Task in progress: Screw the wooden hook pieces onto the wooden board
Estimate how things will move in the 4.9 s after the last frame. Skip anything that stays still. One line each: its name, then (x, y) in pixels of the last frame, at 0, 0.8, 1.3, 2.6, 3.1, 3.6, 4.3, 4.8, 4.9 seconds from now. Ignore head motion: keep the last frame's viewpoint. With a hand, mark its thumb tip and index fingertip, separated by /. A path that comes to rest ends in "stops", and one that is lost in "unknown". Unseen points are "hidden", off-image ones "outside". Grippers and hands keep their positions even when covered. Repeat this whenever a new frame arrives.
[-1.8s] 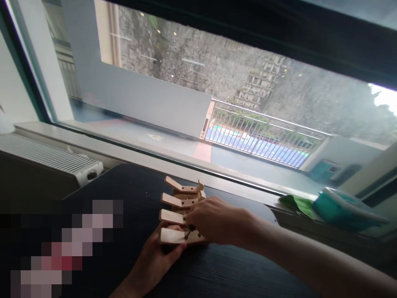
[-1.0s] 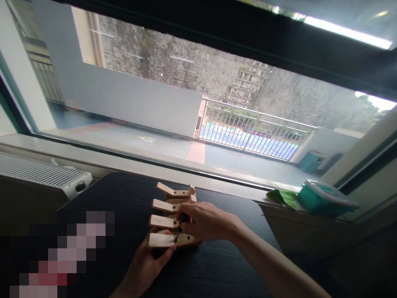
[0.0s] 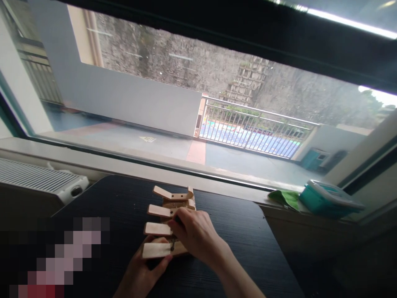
small black-handled screwdriver: (174, 228) (176, 230) (176, 238) (177, 238) hidden hidden (172, 245) (174, 243) (174, 242)
right hand: (171, 222)/(177, 226) (177, 224)/(181, 229) (174, 240)/(177, 241) (177, 234)/(181, 235) (174, 236)/(176, 243) unknown

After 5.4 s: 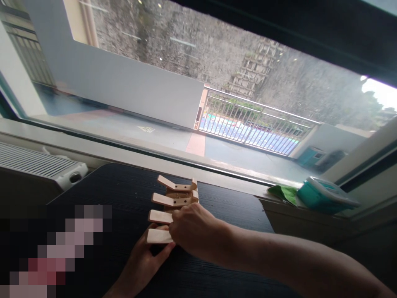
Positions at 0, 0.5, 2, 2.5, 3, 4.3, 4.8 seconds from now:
right hand: (178, 229)/(181, 236) (180, 229)/(181, 231) (177, 225)/(185, 226) (177, 228)/(181, 236) (175, 229)/(180, 233) unknown

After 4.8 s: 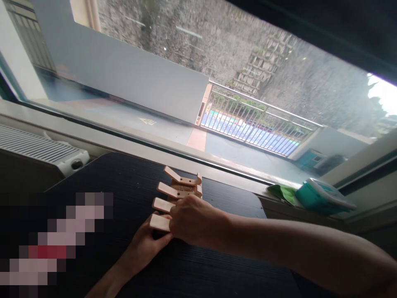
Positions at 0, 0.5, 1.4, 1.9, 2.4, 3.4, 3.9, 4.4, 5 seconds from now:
small black-handled screwdriver: hidden hidden (181, 218) (183, 215) (181, 217) (185, 213) (187, 211) (185, 212) (183, 215)
left hand: (173, 231)/(175, 219) (174, 230)/(173, 219) (178, 226)/(176, 217) stops

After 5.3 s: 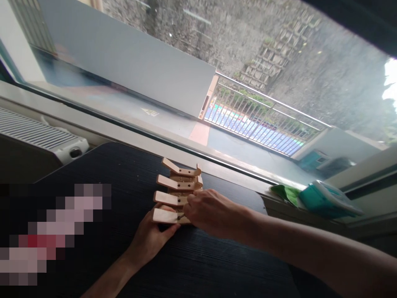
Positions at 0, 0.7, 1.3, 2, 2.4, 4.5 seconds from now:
right hand: (190, 211)/(193, 220) (184, 215)/(181, 218) (187, 209)/(186, 209) (191, 211)/(194, 214) (179, 214)/(179, 214) unknown

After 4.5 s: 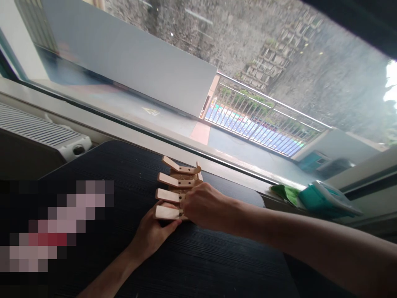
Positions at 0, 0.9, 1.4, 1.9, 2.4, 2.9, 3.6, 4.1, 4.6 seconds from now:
wooden board with four hooks: (178, 190) (178, 190) (177, 189) (179, 191) (198, 186) (211, 190) (204, 183) (203, 222) (203, 254)
small black-handled screwdriver: hidden (182, 213) (183, 213) (196, 208) (206, 212) (207, 215) (199, 204) (202, 271) outside
left hand: (179, 218)/(177, 212) (179, 218)/(177, 212) (180, 218)/(178, 210) (177, 216)/(175, 209) (183, 198)/(192, 188) (200, 200)/(197, 179) (192, 192)/(190, 179) (190, 237)/(184, 221) (183, 278)/(181, 247)

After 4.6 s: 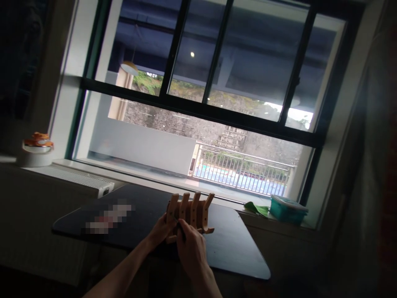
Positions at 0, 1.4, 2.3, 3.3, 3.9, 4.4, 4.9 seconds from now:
right hand: (182, 231)/(177, 220) (183, 233)/(181, 232) (177, 231)/(178, 234) (177, 231)/(177, 235) (175, 237)/(176, 236) (177, 230)/(176, 235) (181, 225)/(183, 224)

